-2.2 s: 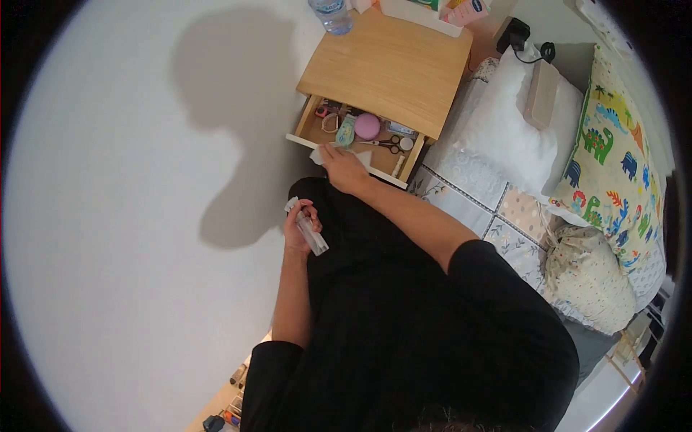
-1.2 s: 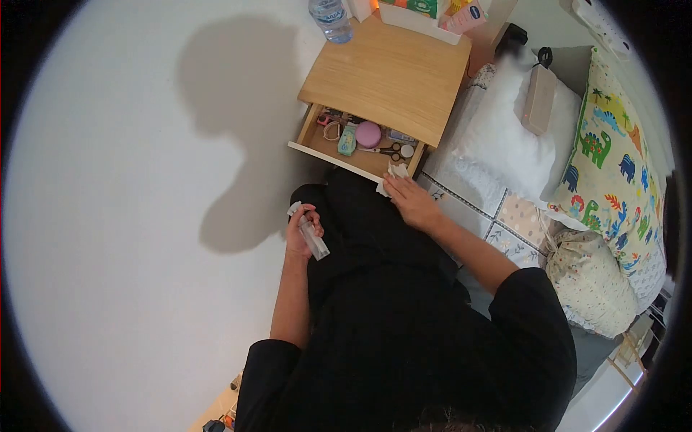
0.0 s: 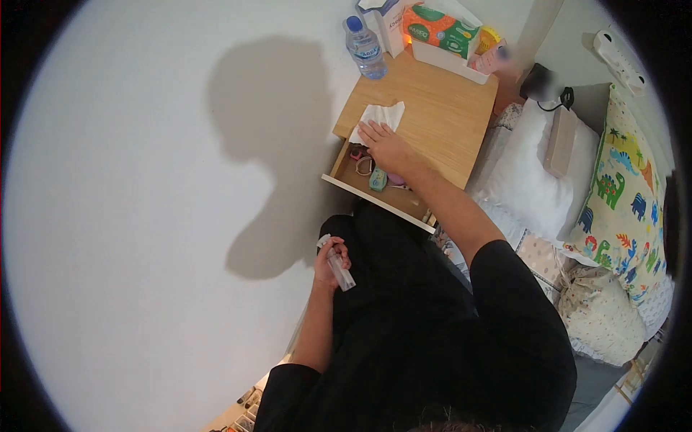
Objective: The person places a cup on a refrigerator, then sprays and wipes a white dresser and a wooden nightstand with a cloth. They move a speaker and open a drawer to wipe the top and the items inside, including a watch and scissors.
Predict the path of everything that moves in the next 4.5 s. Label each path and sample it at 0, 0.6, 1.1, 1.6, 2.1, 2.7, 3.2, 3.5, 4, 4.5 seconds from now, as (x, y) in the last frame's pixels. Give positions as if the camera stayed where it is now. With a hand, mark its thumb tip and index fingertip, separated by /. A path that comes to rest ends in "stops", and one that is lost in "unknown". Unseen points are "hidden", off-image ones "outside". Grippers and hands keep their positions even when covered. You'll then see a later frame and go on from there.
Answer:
white cleaning wipe: (378, 120) (465, 158) (385, 96) (389, 124) (456, 161) (392, 112) (415, 145) (453, 155) (417, 114) (416, 110)
right hand: (370, 151)/(361, 131) (445, 183)/(450, 161) (351, 117)/(358, 95) (365, 153)/(361, 133) (433, 190)/(437, 161) (362, 139)/(367, 110) (390, 179)/(391, 148) (427, 182)/(436, 152) (386, 135)/(393, 108) (367, 178)/(368, 176)

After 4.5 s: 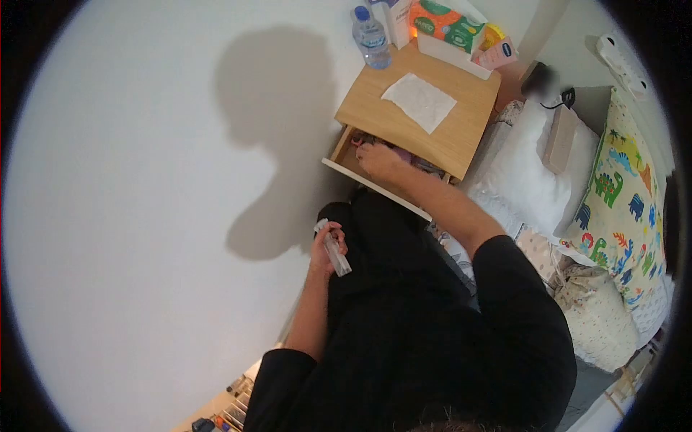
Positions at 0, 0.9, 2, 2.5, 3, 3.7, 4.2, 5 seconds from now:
white cleaning wipe: (418, 102) (418, 102) (418, 102) (418, 102) (420, 96) (469, 97) (484, 99) (475, 107)
watch with a cream strap: (361, 152) (389, 141) (393, 186) (352, 158) (358, 157) stops
right hand: (368, 166)/(369, 163) (408, 131)/(405, 127) (391, 184)/(392, 180) (360, 165)/(358, 163) (403, 110)/(408, 89) (450, 106)/(459, 89) (462, 102)/(489, 94) (442, 112)/(469, 95)

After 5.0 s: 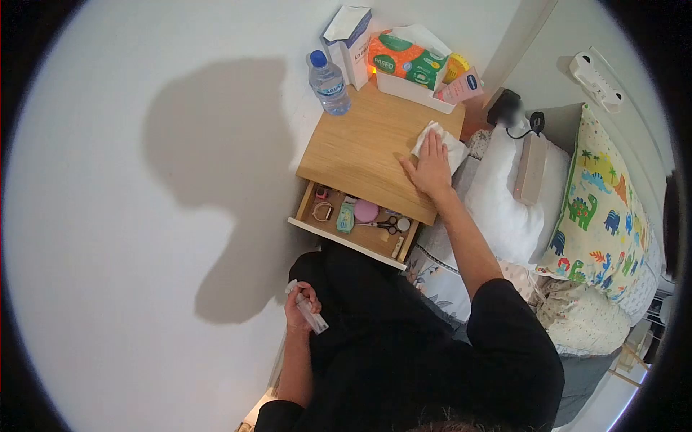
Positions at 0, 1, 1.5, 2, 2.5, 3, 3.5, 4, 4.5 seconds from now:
white cleaning wipe: (440, 146) (361, 136) (330, 155) (400, 140) (393, 194) (428, 153) (444, 132) (450, 115) (409, 201)
right hand: (406, 156)/(433, 133) (335, 165)/(349, 130) (302, 189)/(309, 153) (377, 160)/(384, 132) (376, 227)/(374, 192) (403, 177)/(419, 146) (423, 143)/(452, 128) (432, 123)/(458, 103) (382, 238)/(398, 194)

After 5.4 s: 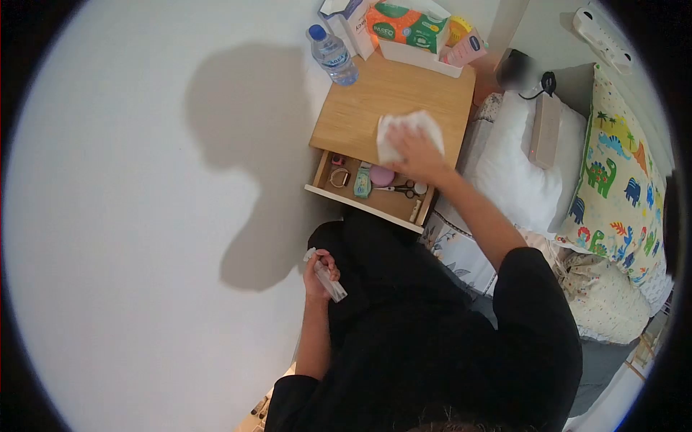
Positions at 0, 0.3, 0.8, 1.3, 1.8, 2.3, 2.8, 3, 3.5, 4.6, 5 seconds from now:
white cleaning wipe: (411, 135) (423, 110) (440, 173) (376, 148) (373, 146) (458, 107) (465, 74) (459, 87) (441, 161) (461, 75) (461, 76)
right hand: (390, 164)/(391, 134) (400, 130)/(411, 103) (444, 191)/(435, 173) (374, 165)/(362, 150) (364, 170)/(360, 145) (441, 116)/(461, 101) (453, 76)/(474, 68) (453, 102)/(457, 104) (440, 174)/(454, 159) (464, 71)/(465, 67) (459, 70)/(459, 63)

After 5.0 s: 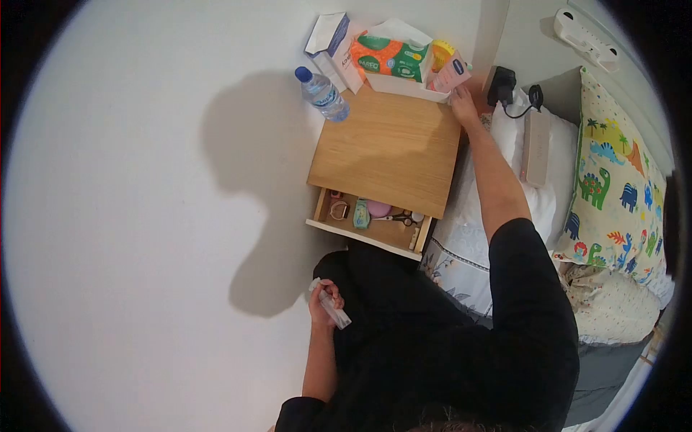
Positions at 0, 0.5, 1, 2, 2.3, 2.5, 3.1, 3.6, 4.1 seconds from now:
white cleaning wipe: (451, 98) (449, 128) (426, 205) (332, 165) (369, 182) (418, 200) (378, 270) (381, 225) (406, 241)
wooden drawer with a white front: (370, 224) (370, 224) (370, 224) (370, 224) (370, 224) (370, 224) (369, 225) (374, 204) (372, 209)
right hand: (448, 93)/(448, 85) (447, 141)/(460, 126) (420, 231)/(430, 203) (322, 193)/(316, 166) (363, 213)/(351, 195) (412, 225)/(403, 210) (390, 277)/(380, 266) (388, 239)/(383, 220) (406, 241)/(406, 228)

